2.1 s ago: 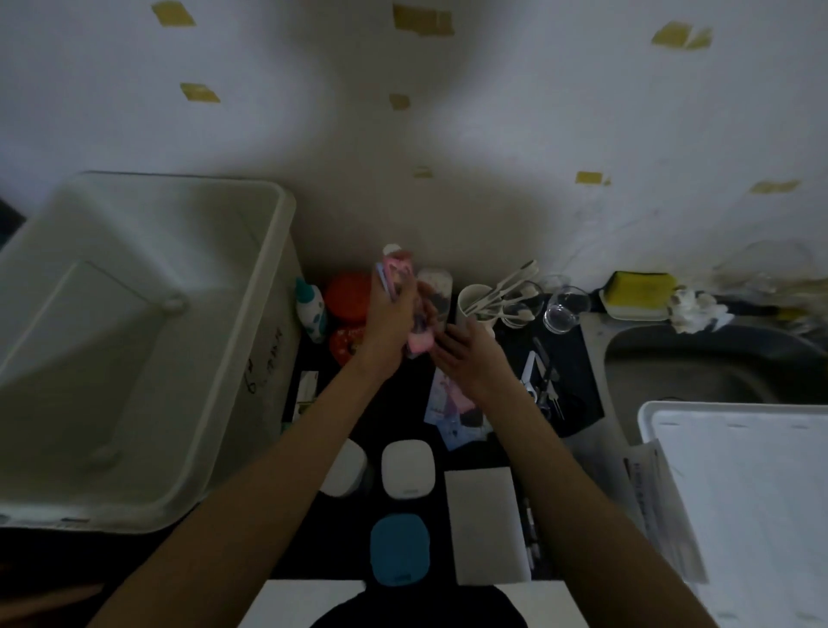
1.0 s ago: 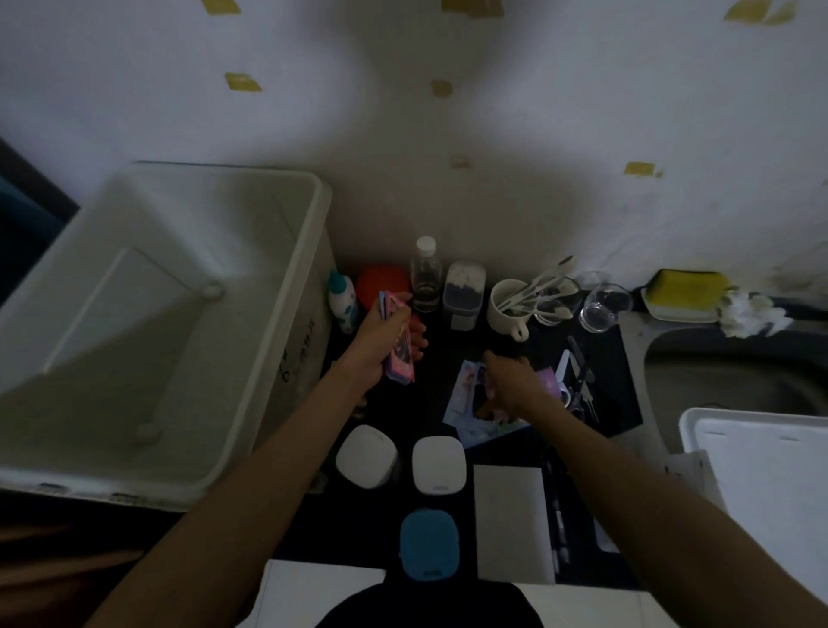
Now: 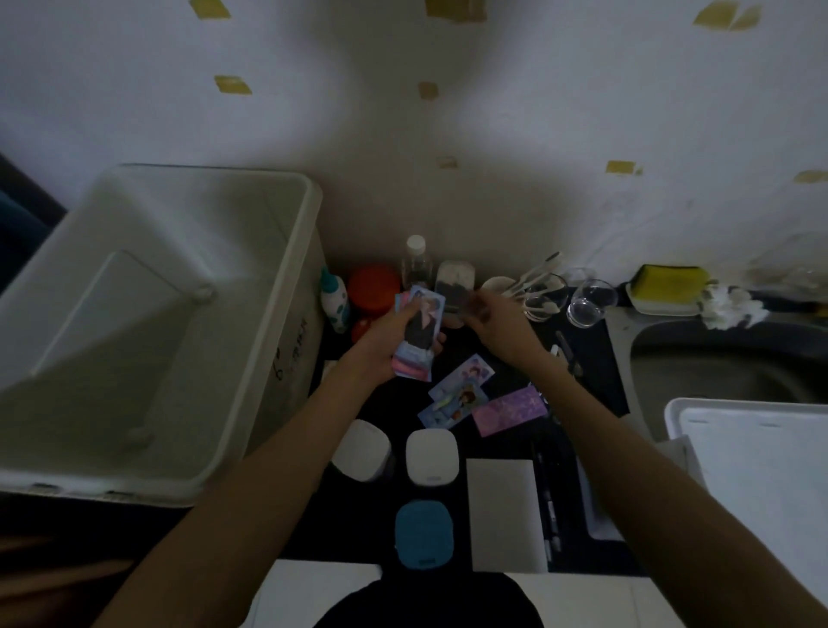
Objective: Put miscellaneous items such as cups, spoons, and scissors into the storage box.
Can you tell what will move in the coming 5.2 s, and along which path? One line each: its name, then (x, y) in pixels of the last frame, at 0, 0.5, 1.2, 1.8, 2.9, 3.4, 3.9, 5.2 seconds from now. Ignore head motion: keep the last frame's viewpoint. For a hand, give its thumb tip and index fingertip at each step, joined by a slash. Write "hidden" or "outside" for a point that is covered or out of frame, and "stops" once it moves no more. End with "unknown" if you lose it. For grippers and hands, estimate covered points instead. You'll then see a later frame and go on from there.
stack of illustrated cards: (417, 338) (387, 344) (376, 349) (409, 313) (414, 314) (432, 328) (469, 322) (511, 464)
blue card with dark figure: (420, 326) (387, 342) (376, 349) (408, 317) hidden hidden hidden hidden
left hand: (420, 297)/(439, 313) (402, 308)/(407, 315) (385, 312)/(394, 316) (426, 276)/(436, 294) (399, 268)/(416, 285) (423, 258)/(433, 271) (463, 270)/(473, 268) (506, 374)/(515, 345)
right hand: (460, 323)/(463, 312) (483, 402)/(488, 386) (460, 407)/(453, 374) (439, 331)/(437, 327) (437, 362)/(441, 313) (445, 377)/(447, 341) (487, 360)/(485, 350) (529, 498)/(525, 493)

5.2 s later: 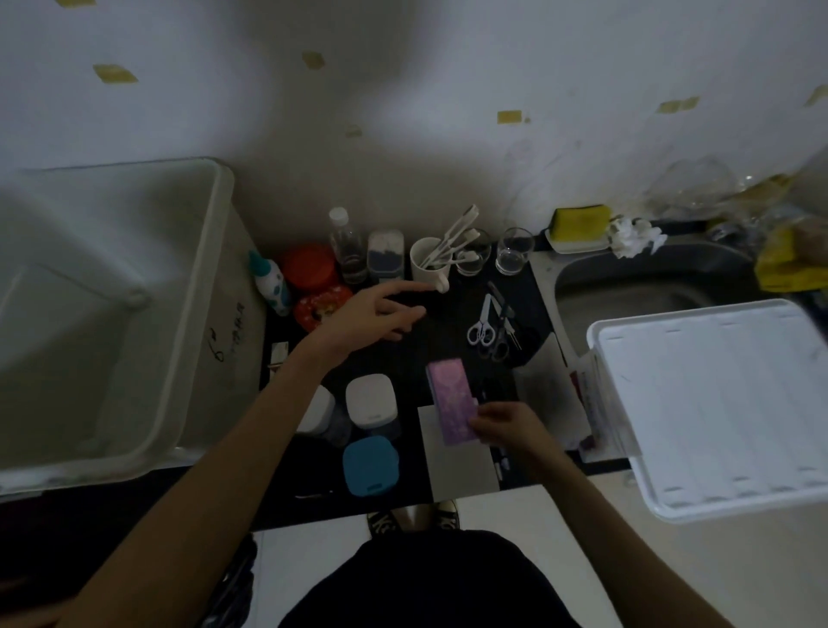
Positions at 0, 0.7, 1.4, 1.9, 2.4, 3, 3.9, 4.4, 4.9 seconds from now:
stack of illustrated cards: (453, 400) (451, 446) stops
small brown ornament: hidden (285, 371) (291, 361) (334, 351) (345, 350) (353, 350) (363, 350) stops
green correction tape: hidden (264, 417) (264, 417) hidden hidden hidden (309, 374) (326, 273) (355, 281)
small green sharpener: hidden hidden hidden hidden hidden hidden hidden (305, 284) (328, 269)
left hand: (423, 311)/(430, 285) (306, 305)/(306, 298) (264, 355)/(270, 344) (281, 373)/(273, 368) (283, 385)/(279, 366) (291, 393)/(278, 353) (302, 384)/(296, 381) (334, 283)/(327, 279) (332, 274)/(320, 278)
right hand: (470, 424)/(468, 422) (433, 372)/(442, 365) (283, 370)/(290, 357) (335, 342)/(334, 333) (352, 342)/(350, 331) (359, 344)/(357, 335) (370, 348)/(369, 336) (333, 265)/(334, 265) (342, 261)/(338, 271)

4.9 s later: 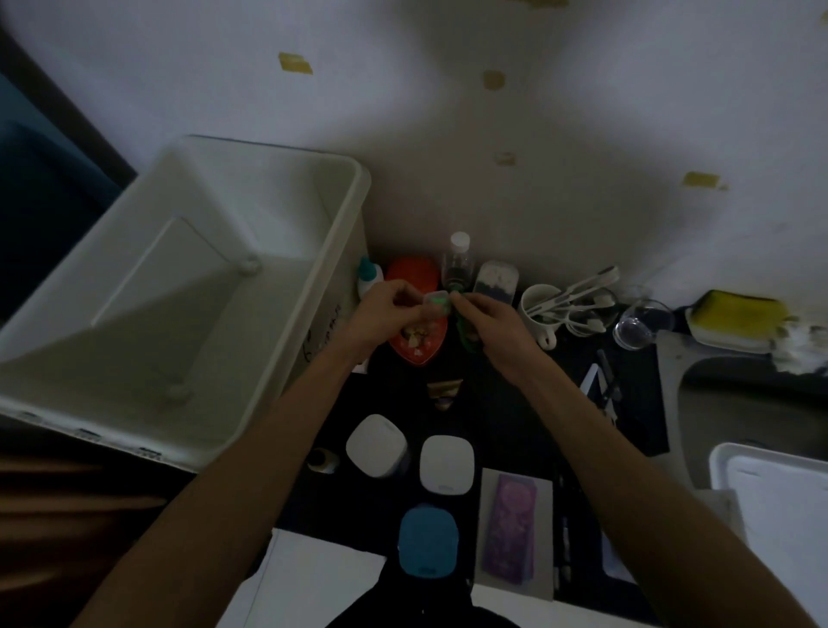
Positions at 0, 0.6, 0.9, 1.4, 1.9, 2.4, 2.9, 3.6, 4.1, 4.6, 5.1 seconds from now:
green correction tape: (466, 329) (490, 329) (493, 329) (456, 317) (433, 329) (422, 318) (404, 328) (405, 322) (399, 324) (412, 312) (401, 337)
small green sharpener: (437, 302) (467, 330) (470, 333) (435, 326) (406, 329) (410, 335) (398, 339) (392, 333) (429, 351) (464, 366) (464, 366)
small white rectangular box: (361, 365) (367, 337) (377, 341) (418, 330) (396, 327) (397, 332) (381, 332) (375, 312) (366, 324) (385, 316) (395, 330)
left hand: (441, 311)/(426, 308) (372, 363)/(364, 336) (377, 370)/(368, 348) (407, 344)/(412, 334) (396, 321)/(401, 326) (400, 329)/(397, 324) (390, 324)/(386, 315) (387, 310)/(391, 303) (381, 311)/(389, 311) (395, 306)/(403, 309) (407, 324)/(412, 335)
right hand: (454, 299)/(446, 305) (474, 320)/(478, 317) (479, 323)/(486, 318) (444, 320)/(446, 319) (419, 310)/(422, 312) (423, 302)/(417, 307) (395, 319)/(401, 309) (390, 339)/(396, 319) (417, 303)/(432, 298) (430, 317)/(434, 313) (458, 316)/(458, 318)

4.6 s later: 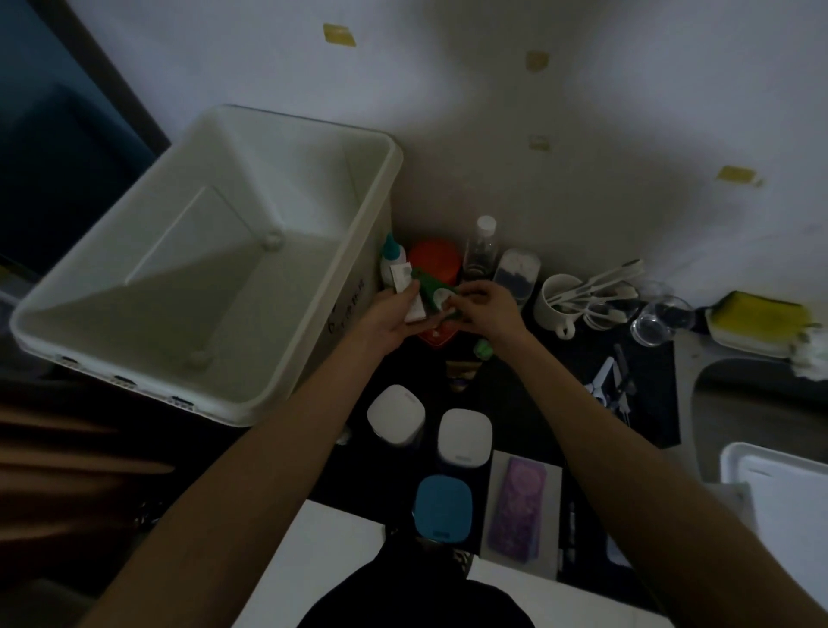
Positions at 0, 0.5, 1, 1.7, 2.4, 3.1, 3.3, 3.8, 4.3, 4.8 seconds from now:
green correction tape: (435, 291) (422, 316) (398, 352) (395, 370) stops
small green sharpener: (483, 350) (483, 350) (479, 332) hidden hidden hidden hidden hidden hidden hidden
small white rectangular box: (409, 293) (418, 306) (394, 353) (400, 368) stops
clear bottle with white cap: (481, 250) (481, 250) (481, 250) (481, 250) (481, 250) (484, 258) (480, 262) (493, 303) (506, 343) (507, 350)
left hand: (419, 284)/(426, 288) (429, 303)/(433, 314) (404, 346)/(390, 351) (372, 367)/(371, 365) (415, 297)/(391, 285) (485, 247)/(491, 237) (489, 242)/(486, 230) (502, 292)/(507, 278) (513, 333)/(520, 322) (445, 313)/(441, 293)
right hand: (453, 297)/(457, 294) (480, 299)/(479, 301) (466, 342)/(478, 319) (396, 377)/(396, 351) (427, 339)/(450, 297) (530, 282)/(541, 282) (555, 282)/(560, 281) (603, 276)/(607, 276) (570, 292)/(574, 293) (519, 315)/(529, 281)

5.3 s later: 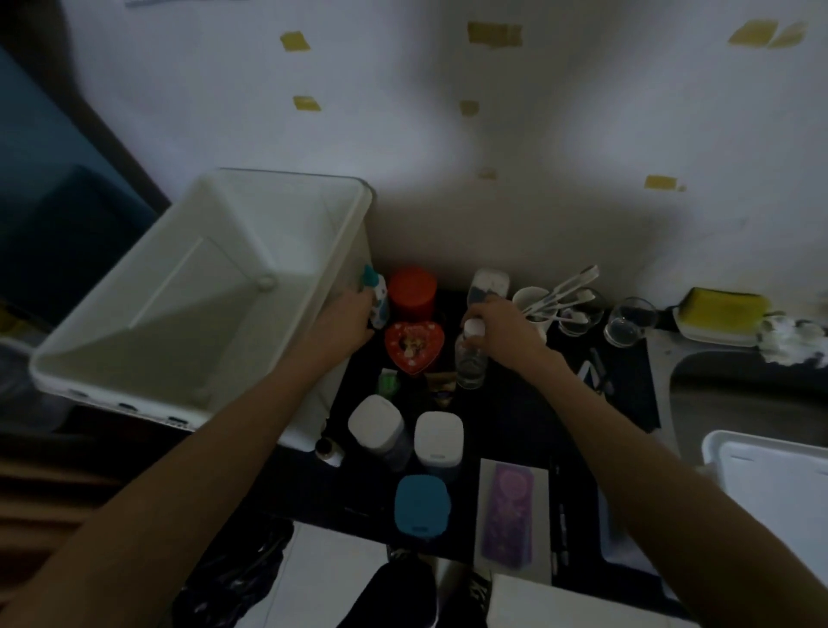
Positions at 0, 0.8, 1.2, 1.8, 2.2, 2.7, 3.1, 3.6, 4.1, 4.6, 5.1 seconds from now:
white glue bottle with teal nozzle: (375, 298) (377, 316) (365, 353) (346, 418) (339, 405) (339, 405) (339, 404) (353, 357) (463, 260) (549, 350) (536, 361)
small bottle with black cap: (329, 451) (329, 451) (329, 451) (329, 451) (331, 451) (335, 451) (333, 450) (329, 414) (366, 331) (510, 374) (500, 403)
left hand: (369, 324)/(368, 307) (383, 284)/(385, 284) unknown
right hand: (467, 342)/(467, 323) (467, 345)/(465, 326) (464, 344)/(466, 328) (399, 341)/(399, 330) (383, 376)/(368, 370) (392, 393)/(382, 390) (350, 419)/(332, 383) (368, 365)/(362, 335) (472, 280)/(481, 247) (539, 355)/(564, 335) (541, 374)/(572, 367)

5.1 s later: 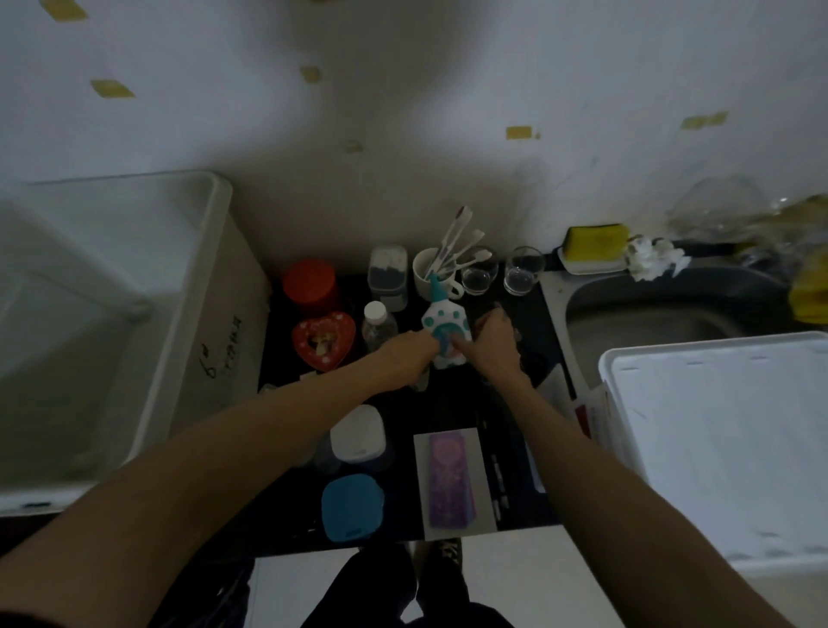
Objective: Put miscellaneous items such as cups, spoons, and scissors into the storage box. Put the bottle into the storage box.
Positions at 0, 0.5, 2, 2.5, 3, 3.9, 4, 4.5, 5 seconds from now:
small brown ornament: hidden hidden (356, 372) (452, 378) (458, 389) (435, 405) stops
clear bottle with white cap: (379, 329) (379, 329) (362, 311) (360, 314) (360, 314) (360, 314) (360, 314) hidden hidden
water bottle with black lid: (285, 512) (285, 512) (285, 512) (285, 512) (285, 512) (293, 510) (293, 505) (112, 573) outside
blue water bottle: (352, 506) (352, 506) (352, 506) (352, 506) (352, 506) (358, 511) (356, 508) (171, 587) outside
left hand: (417, 375)/(421, 366) (416, 360)/(423, 351) (359, 313)/(358, 290) (361, 303)/(347, 274) (302, 361)/(288, 342) (322, 546)/(287, 493) (321, 538)/(290, 494) (78, 541)/(113, 496) outside
right hand: (451, 339)/(479, 325) (428, 347)/(448, 346) (360, 374)/(353, 355) (451, 386)/(455, 375) (462, 402)/(475, 382) (345, 550)/(373, 488) (342, 546)/(370, 490) (143, 569)/(183, 508) outside

